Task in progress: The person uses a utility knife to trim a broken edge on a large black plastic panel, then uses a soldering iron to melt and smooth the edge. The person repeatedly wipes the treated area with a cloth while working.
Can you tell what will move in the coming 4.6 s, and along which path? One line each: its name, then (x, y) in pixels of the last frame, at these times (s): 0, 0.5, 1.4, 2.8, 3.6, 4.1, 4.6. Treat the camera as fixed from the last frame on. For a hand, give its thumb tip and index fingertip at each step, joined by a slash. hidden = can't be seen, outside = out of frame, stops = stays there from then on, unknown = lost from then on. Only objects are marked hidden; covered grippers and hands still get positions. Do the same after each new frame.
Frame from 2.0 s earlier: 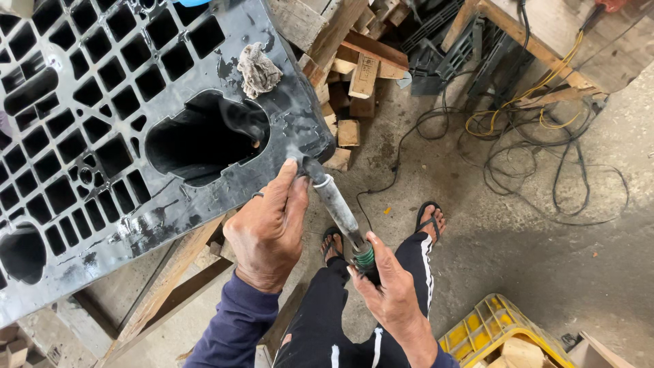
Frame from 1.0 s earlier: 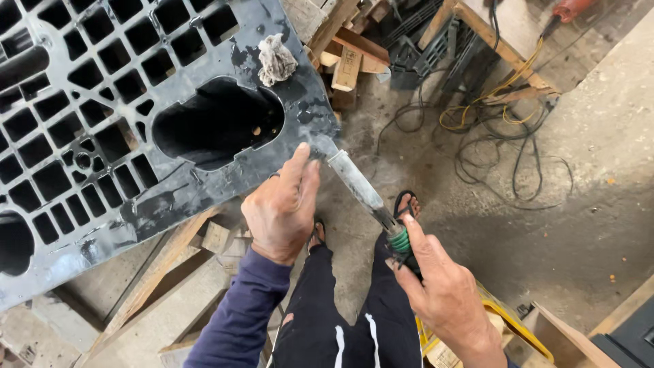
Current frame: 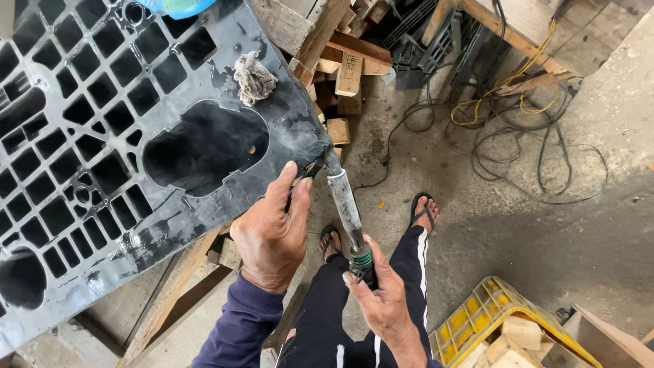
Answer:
soldering iron with green and black handle: (353, 226) (368, 230) (353, 235) (366, 232) (376, 227) (388, 219) (404, 224)
right hand: (349, 276)/(365, 237) (366, 286)/(373, 243) (351, 290)/(360, 250) (370, 283)/(367, 242) (387, 285)/(384, 241) (408, 279)/(400, 237) (427, 276)/(416, 233)

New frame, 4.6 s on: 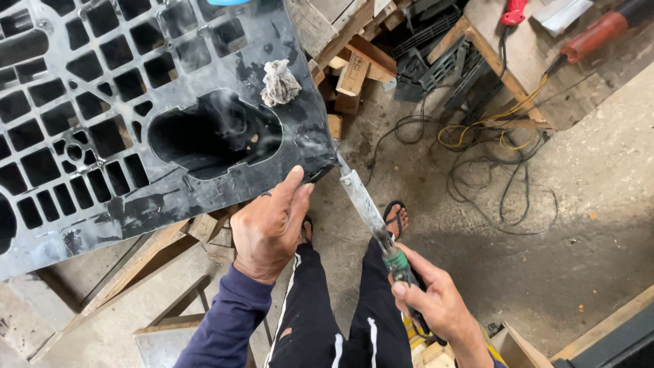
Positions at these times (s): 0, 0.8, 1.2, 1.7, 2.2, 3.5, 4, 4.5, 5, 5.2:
soldering iron with green and black handle: (381, 234) (361, 241) (366, 237) (379, 225) (370, 235) (356, 258) (372, 263) (386, 66) outside outside
left hand: (309, 188)/(299, 168) (309, 188)/(299, 166) (309, 187)/(298, 164) (300, 184)/(290, 163) (299, 182)/(289, 161) (303, 192)/(286, 173) (299, 180)/(280, 181) (300, 181)/(285, 187) (322, 177)/(307, 182) (339, 188)/(326, 193)
right hand: (394, 285)/(390, 245) (366, 295)/(365, 255) (364, 285)/(381, 245) (395, 278)/(408, 231) (391, 288)/(404, 240) (340, 303)/(358, 267) (355, 304)/(372, 271) (388, 121)/(405, 82) outside outside

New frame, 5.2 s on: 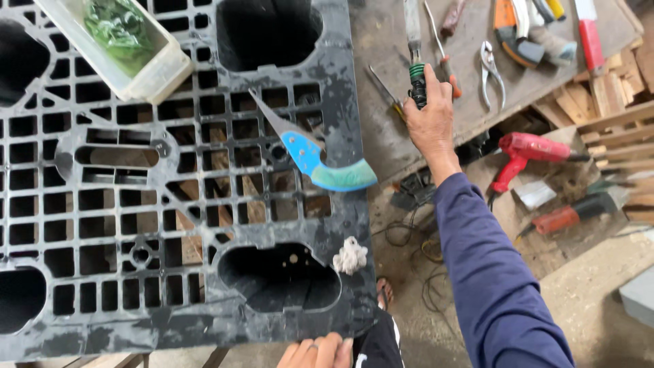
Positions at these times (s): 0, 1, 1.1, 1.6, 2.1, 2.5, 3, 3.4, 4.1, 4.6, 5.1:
soldering iron with green and black handle: (415, 53) (366, 77) stops
crumpled grey cloth: (350, 256) (350, 256) (350, 256) (321, 262) (339, 309) (333, 307) (337, 305) (334, 303) (345, 320) (387, 320) (338, 297)
left hand: (347, 332)/(336, 334) (314, 343)/(305, 338) (309, 335)/(299, 331) (301, 329)/(289, 331) (305, 322)/(294, 325) (306, 329)/(296, 328) (292, 333)/(292, 318) (296, 327)/(308, 308) stops
right hand: (410, 101)/(429, 66) (267, 175)/(255, 165) (262, 212)/(248, 201) (325, 276)/(324, 263) (344, 315)/(350, 302) (335, 310)/(343, 308) (338, 307)/(346, 305) (334, 308)/(341, 306) (359, 332)/(358, 329) (396, 348)/(395, 342) (326, 311)/(335, 310)

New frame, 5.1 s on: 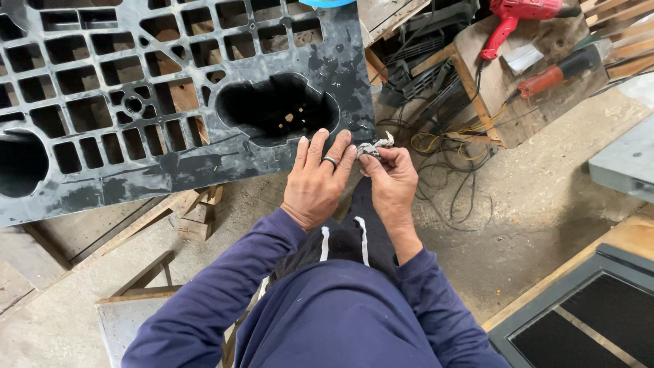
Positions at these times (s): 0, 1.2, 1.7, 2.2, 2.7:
crumpled grey cloth: (372, 150) (397, 149) (392, 148) (318, 74) (310, 86)
left hand: (342, 171)/(350, 144) (344, 169)/(329, 178) (346, 175)/(332, 173) (337, 178)/(323, 181) (332, 184)/(320, 185)
right hand: (365, 156)/(374, 153) (398, 156)/(403, 153) (383, 155)/(392, 148) (321, 81)/(318, 61) outside

